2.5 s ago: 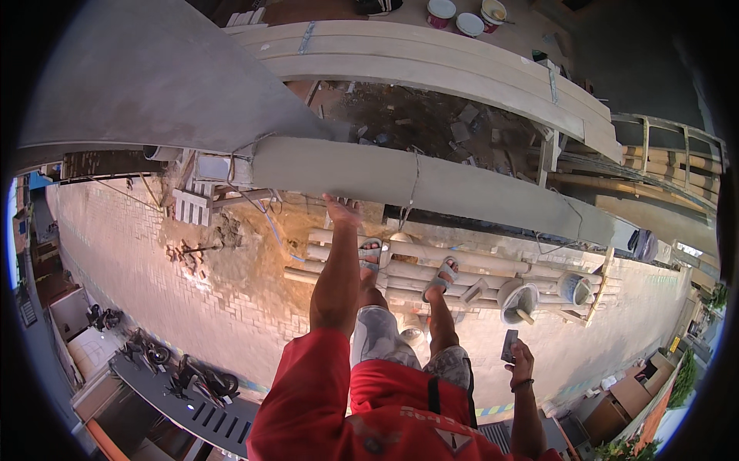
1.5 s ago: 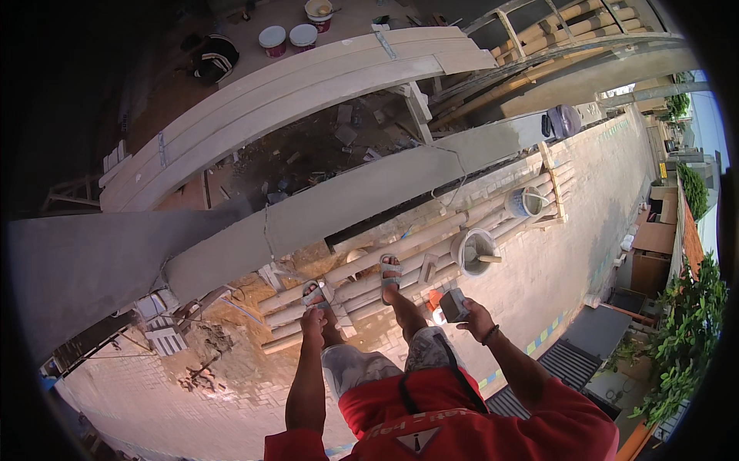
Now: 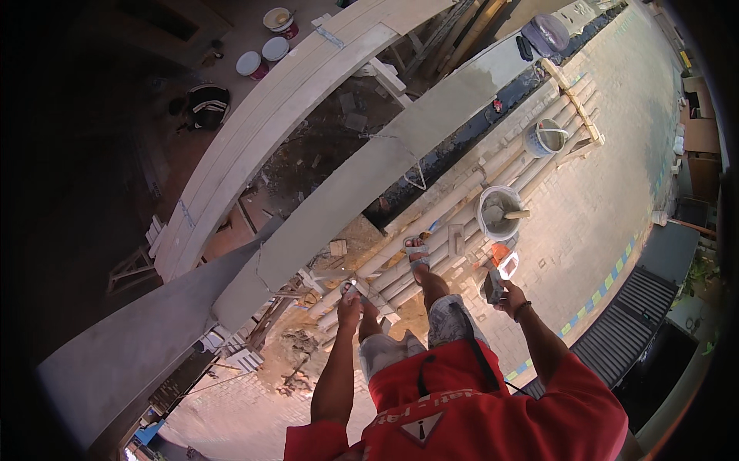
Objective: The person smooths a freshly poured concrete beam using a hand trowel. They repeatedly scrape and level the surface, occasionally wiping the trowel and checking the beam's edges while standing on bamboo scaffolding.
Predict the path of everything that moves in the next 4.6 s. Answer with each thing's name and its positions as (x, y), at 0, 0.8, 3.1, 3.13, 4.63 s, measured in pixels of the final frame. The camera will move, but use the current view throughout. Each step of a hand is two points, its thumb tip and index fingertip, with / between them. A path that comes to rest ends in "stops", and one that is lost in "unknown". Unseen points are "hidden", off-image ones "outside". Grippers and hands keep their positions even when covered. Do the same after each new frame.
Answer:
gray rectangular sponge float block: (494, 287) (498, 269) (266, 297) (268, 296) (257, 292)
left hand: (356, 294)/(356, 291) (324, 251)/(329, 251) (339, 270)/(318, 269) (340, 271)/(320, 268) (283, 285)/(260, 303)
right hand: (500, 279)/(495, 284) (504, 263)/(497, 261) (276, 313)/(242, 279) (277, 311)/(245, 279) (270, 295)/(252, 286)

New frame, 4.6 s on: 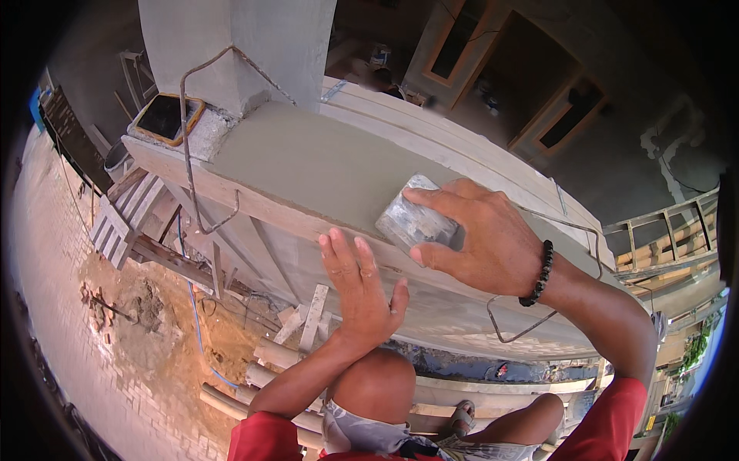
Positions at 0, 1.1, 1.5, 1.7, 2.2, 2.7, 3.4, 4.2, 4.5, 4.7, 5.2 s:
gray rectangular sponge float block: (418, 219) (374, 230) (196, 164) (212, 152) (265, 181) (310, 177) (423, 168) (494, 227) (504, 266) (592, 230) (620, 269)
left hand: (399, 280)/(360, 237) (394, 277)/(355, 235) (389, 280)/(355, 233) (392, 280)/(360, 233) (388, 283)/(354, 236) (387, 284)/(351, 236) (385, 284)/(353, 235) (395, 267)/(397, 222) (387, 266)/(385, 218) (361, 254)/(353, 205) (371, 271)/(380, 219)
right hand: (435, 256)/(426, 200) (475, 253)/(465, 194) (269, 163)/(274, 119) (255, 170)/(257, 131) (421, 238)/(406, 181) (442, 218)/(431, 162) (463, 208)/(461, 155) (492, 261)/(490, 209) (509, 297)/(506, 234) (578, 286)/(589, 208) (606, 277)/(612, 258)

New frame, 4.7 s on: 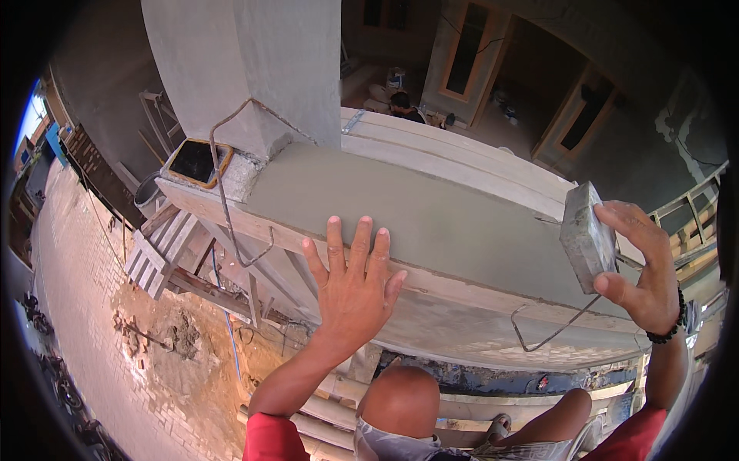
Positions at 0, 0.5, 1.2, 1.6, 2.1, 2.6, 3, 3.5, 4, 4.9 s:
gray rectangular sponge float block: (589, 237) (638, 268) (648, 296) (633, 386) (547, 442) (540, 458) (547, 457) (561, 454) (578, 449) (578, 449)
left hand: (395, 277)/(385, 231) (405, 292)/(410, 243) (417, 295)/(431, 250) (458, 310)/(468, 264) (527, 414)/(540, 390) (523, 403)/(531, 384) (533, 416)/(560, 392) (607, 359)/(635, 331) (623, 322)/(642, 287) (637, 290)/(622, 254)
right hand: (597, 291)/(603, 213) (635, 277)/(640, 257) (635, 302)/(641, 288) (634, 397)/(628, 383) (550, 448)/(539, 443) (530, 456)/outside (528, 454)/(538, 455) (613, 365)/(620, 358) (625, 349)/(625, 339) (619, 345)/(623, 339)

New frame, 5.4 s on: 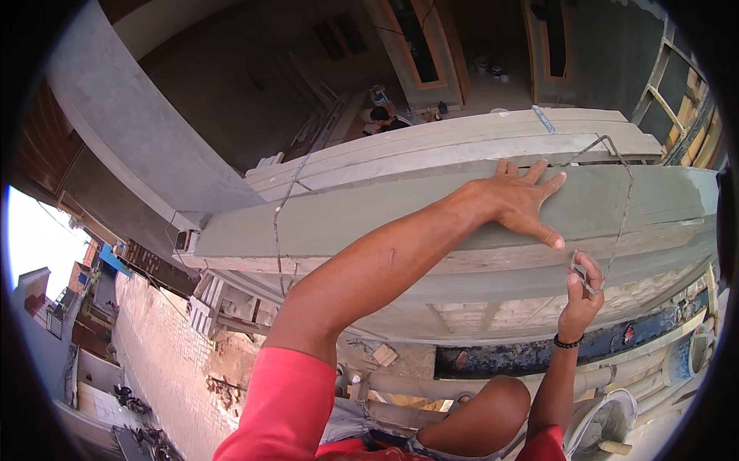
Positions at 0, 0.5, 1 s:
bent steel rod clamp: (626, 207) (627, 205) (628, 192)
left hand: (555, 256)/(552, 178) (539, 264)/(551, 181) (549, 269)/(561, 183)
right hand: (570, 275)/(579, 258) (571, 266)/(575, 249) (590, 274)/(591, 253)

